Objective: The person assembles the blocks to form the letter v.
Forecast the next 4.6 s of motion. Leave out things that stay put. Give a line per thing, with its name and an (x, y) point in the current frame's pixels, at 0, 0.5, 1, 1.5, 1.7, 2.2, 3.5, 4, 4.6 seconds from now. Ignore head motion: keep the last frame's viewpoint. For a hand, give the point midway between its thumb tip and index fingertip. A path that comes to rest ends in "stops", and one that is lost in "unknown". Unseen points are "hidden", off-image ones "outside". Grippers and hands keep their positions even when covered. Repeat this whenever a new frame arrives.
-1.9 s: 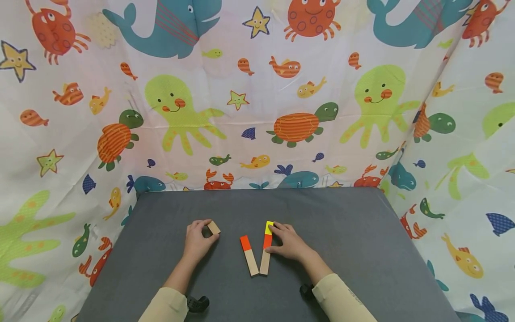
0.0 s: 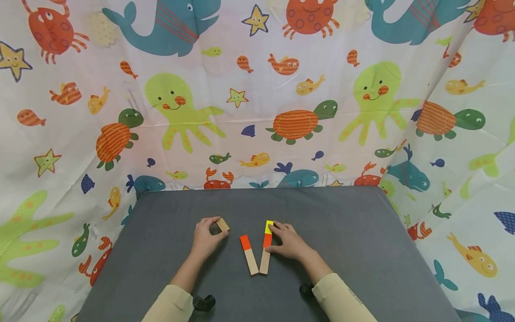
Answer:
small plain wooden block: (223, 225) (226, 226) (230, 226) (233, 226) (235, 225) (239, 226) stops
left hand: (227, 223) (230, 224) (234, 224) (237, 224) (239, 224) (243, 224) stops

